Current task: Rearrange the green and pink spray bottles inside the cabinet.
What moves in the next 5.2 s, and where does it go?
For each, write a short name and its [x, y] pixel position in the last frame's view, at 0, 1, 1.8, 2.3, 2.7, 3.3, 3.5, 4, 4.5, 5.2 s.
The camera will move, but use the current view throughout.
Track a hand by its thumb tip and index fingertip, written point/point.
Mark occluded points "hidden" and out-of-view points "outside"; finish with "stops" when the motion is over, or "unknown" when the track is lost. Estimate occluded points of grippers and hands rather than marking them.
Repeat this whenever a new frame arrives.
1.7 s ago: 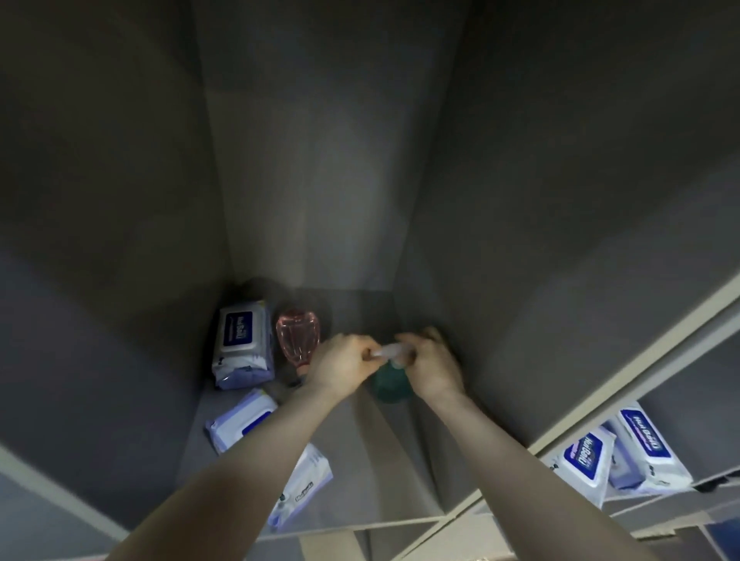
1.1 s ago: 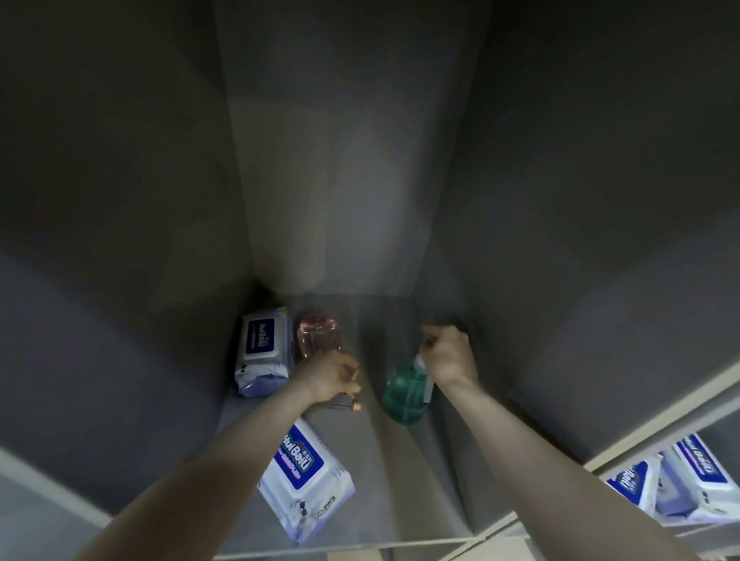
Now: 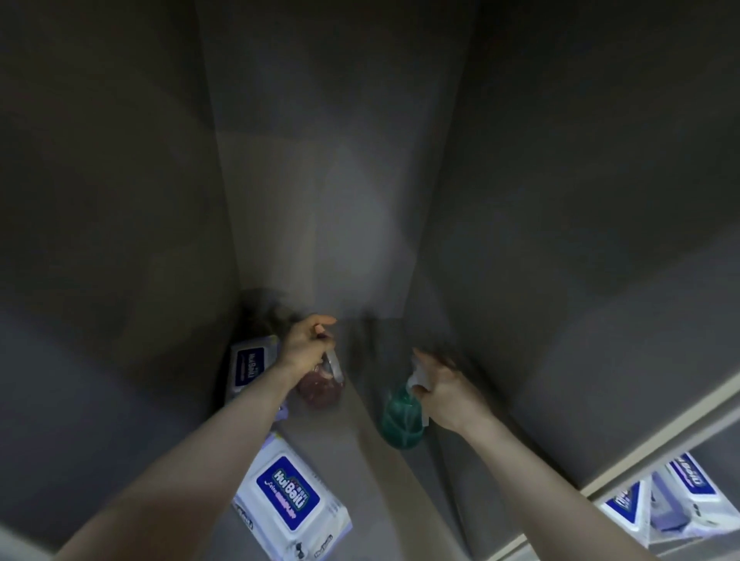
pink spray bottle with grey trigger: hidden [528, 375] [528, 375] [528, 375] [531, 375] [536, 375] [532, 375] [523, 375] [558, 375] [558, 381]
pink spray bottle with red and white trigger: hidden [589, 375] [589, 375] [589, 375] [576, 374] [616, 375] [628, 385] [628, 395] stops
left hand: [327, 344]/[332, 325] [555, 513]/[516, 449] [689, 464]/[655, 417] [567, 406]/[541, 379] [541, 395]/[524, 378] [531, 380]/[508, 364] [526, 380]/[504, 364] [521, 398]/[485, 390] [557, 335]/[558, 332] [642, 339]/[615, 304]
right hand: [412, 381]/[413, 341] [575, 538]/[539, 464] outside [658, 413]/[626, 392] [605, 413]/[595, 404] [630, 350]/[622, 345] [633, 344]/[629, 332] [626, 369]/[610, 329] [637, 367]/[621, 326] outside/[720, 329]

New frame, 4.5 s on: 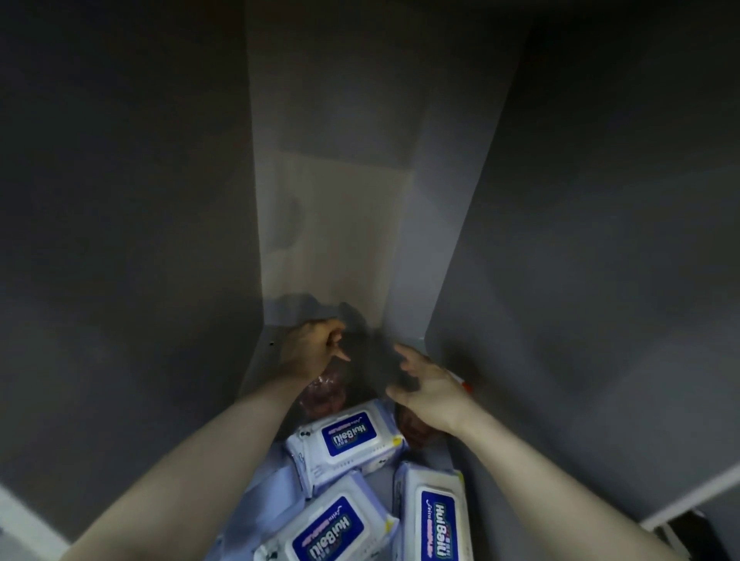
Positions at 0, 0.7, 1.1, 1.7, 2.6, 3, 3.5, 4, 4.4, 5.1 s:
left hand: [337, 345]/[340, 342] [342, 348]/[337, 306] [293, 428]/[289, 349] outside outside outside outside outside outside [51, 327]/[68, 315]
right hand: [385, 388]/[393, 339] [411, 407]/[432, 345] [348, 456]/[370, 364] outside outside outside outside outside outside [113, 379]/[133, 375]

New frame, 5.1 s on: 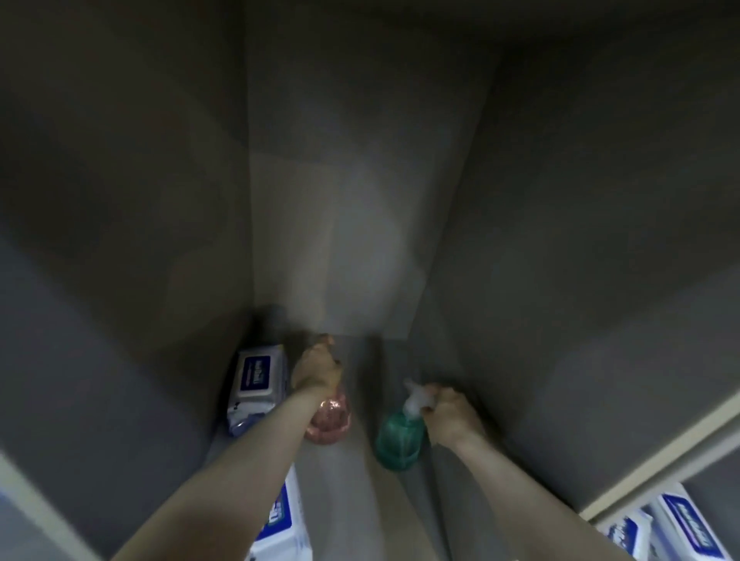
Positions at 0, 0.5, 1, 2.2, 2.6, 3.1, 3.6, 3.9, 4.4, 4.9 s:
green spray bottle: [401, 435] [394, 460] [406, 476] [414, 430] [416, 429] [418, 437] [419, 437] [421, 440] [438, 444] [438, 444]
pink spray bottle with grey trigger: [328, 414] [330, 452] [332, 454] [370, 420] [372, 421] [375, 426] [376, 433] [377, 433] [390, 437] [390, 437]
left hand: [335, 357]/[332, 344] [351, 406]/[349, 395] [357, 401]/[347, 415] [395, 367]/[389, 362] [390, 371]/[387, 365] [395, 379]/[394, 370] [398, 382]/[390, 377] [398, 372]/[386, 365] [445, 478]/[449, 436] outside
right hand: [421, 404]/[418, 399] [427, 409]/[410, 407] [415, 440]/[420, 437] [424, 392]/[424, 392] [419, 389]/[426, 392] [429, 405]/[432, 400] [426, 394]/[431, 395] [422, 386]/[436, 372] [487, 537]/[488, 498] outside/[707, 554]

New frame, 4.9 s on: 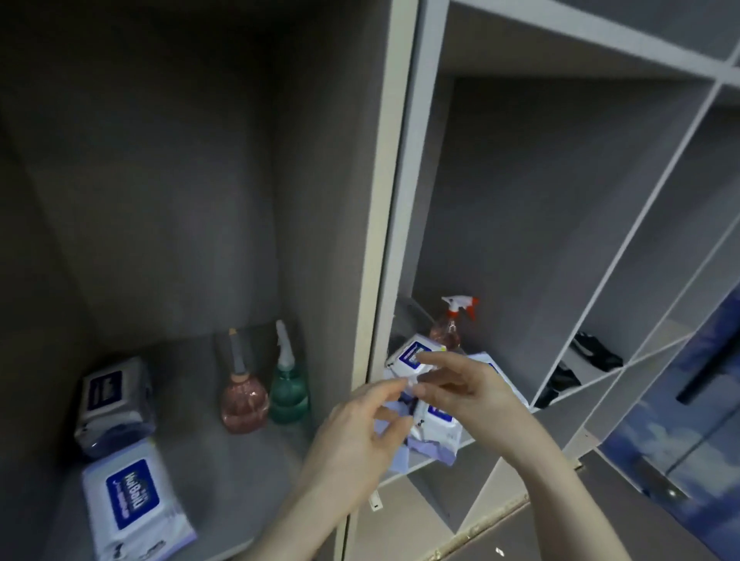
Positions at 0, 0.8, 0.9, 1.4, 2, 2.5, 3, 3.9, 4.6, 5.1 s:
pink spray bottle with grey trigger: hidden [396, 323] [394, 339] [376, 346] [370, 352] [381, 341] [436, 338] [236, 494] [256, 455] [256, 457]
pink spray bottle with red and white trigger: [447, 330] [470, 325] [465, 325] [452, 327] [449, 327] [445, 306] [507, 327] [298, 497] [288, 444] [289, 442]
left hand: [407, 412]/[420, 378] [424, 323]/[415, 308] [413, 317]/[407, 300] [402, 307]/[386, 303] [383, 301]/[377, 316] [393, 289]/[385, 301] [450, 290]/[439, 297] [225, 416]/[214, 464] [250, 395]/[252, 409] [248, 383]/[249, 406]
right hand: [412, 389]/[411, 365] [475, 318]/[465, 303] [473, 308]/[465, 300] [459, 294]/[455, 293] [457, 298]/[446, 296] [451, 276]/[454, 283] [506, 269]/[500, 283] [287, 419]/[288, 434] [286, 384]/[293, 400] [292, 394]/[301, 406]

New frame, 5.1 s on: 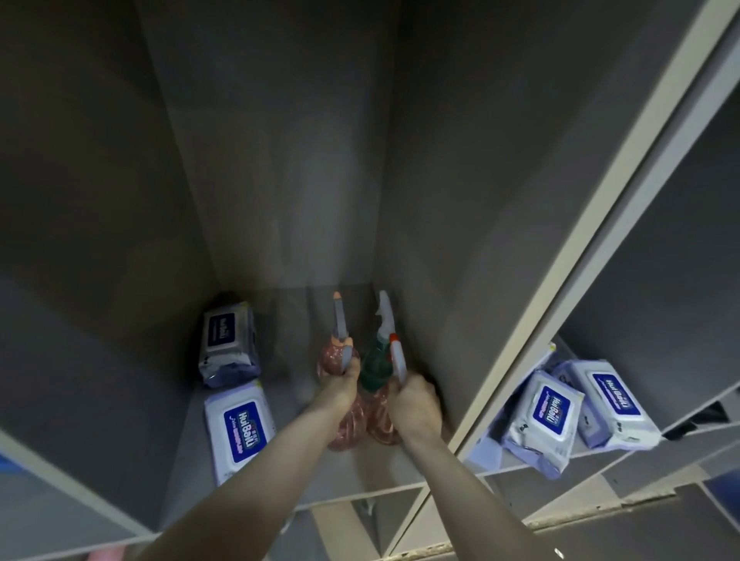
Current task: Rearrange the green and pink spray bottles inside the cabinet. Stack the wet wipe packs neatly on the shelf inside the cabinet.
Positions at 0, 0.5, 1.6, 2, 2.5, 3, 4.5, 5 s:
pink spray bottle with grey trigger: [349, 421] [345, 411] stops
purple and white wet wipe pack: [240, 433] [240, 433] [246, 448] [243, 490] outside outside [524, 399] [549, 376]
light blue cloth: [487, 449] [487, 449] [487, 449] [487, 449] [487, 449] [487, 449] [483, 378] [574, 368]
left hand: [354, 354]/[349, 373] [353, 354]/[344, 365] [238, 443]/[239, 445] [224, 503]/[232, 458] outside/[381, 544] outside/[615, 544] [568, 418]/[511, 382] [583, 386]/[531, 356]
right hand: [395, 373]/[401, 385] [386, 376]/[399, 385] [244, 474]/[259, 431] [241, 544]/[271, 477] outside/[437, 526] outside/[668, 543] [481, 398]/[473, 394] [561, 369]/[558, 350]

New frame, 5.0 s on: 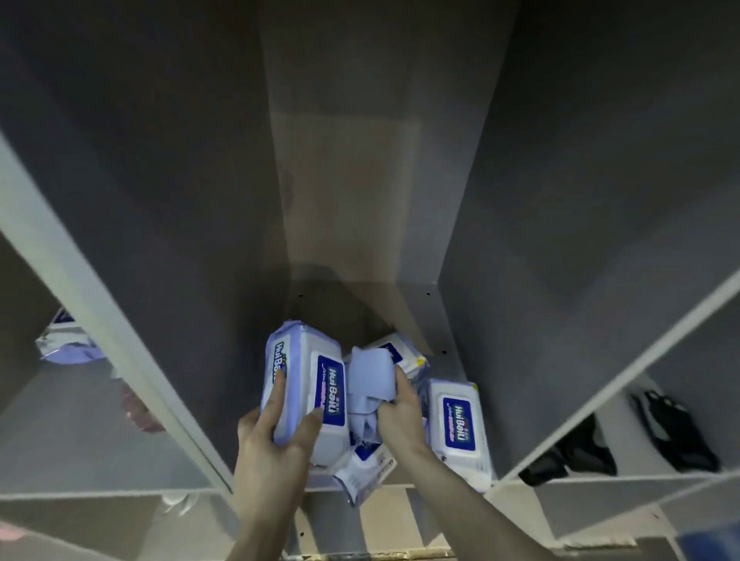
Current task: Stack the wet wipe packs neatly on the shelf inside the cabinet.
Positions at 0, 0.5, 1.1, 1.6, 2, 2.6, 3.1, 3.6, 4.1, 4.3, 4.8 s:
purple and white wet wipe pack: [308, 393] [446, 451] [485, 463] [377, 470] [296, 463] [273, 419] [274, 433] [268, 441] stops
purple and white wet wipe pack: [365, 465] [365, 465] [365, 465] [365, 465] [365, 465] [365, 465] [365, 465] [369, 441] [380, 464] [359, 465] [324, 434]
light blue cloth: [370, 387] [521, 473] [607, 423] [596, 428] stops
left hand: [324, 409]/[285, 368] [449, 463]/[412, 416] [497, 471]/[440, 436] [388, 482]/[335, 447] [309, 471]/[268, 427] [290, 457]/[291, 419] [282, 472]/[272, 425] [368, 448]/[338, 409] [375, 468]/[354, 455] [361, 462]/[345, 427] [340, 502]/[315, 466]
right hand: [370, 388]/[369, 366] [525, 452]/[525, 435] [609, 416]/[613, 392] [549, 488]/[546, 494] [353, 459]/[351, 409] [291, 407]/[268, 425] [290, 422]/[274, 435] [365, 443]/[378, 414] [372, 440]/[406, 420] [355, 448]/[381, 421] [336, 452]/[326, 417]

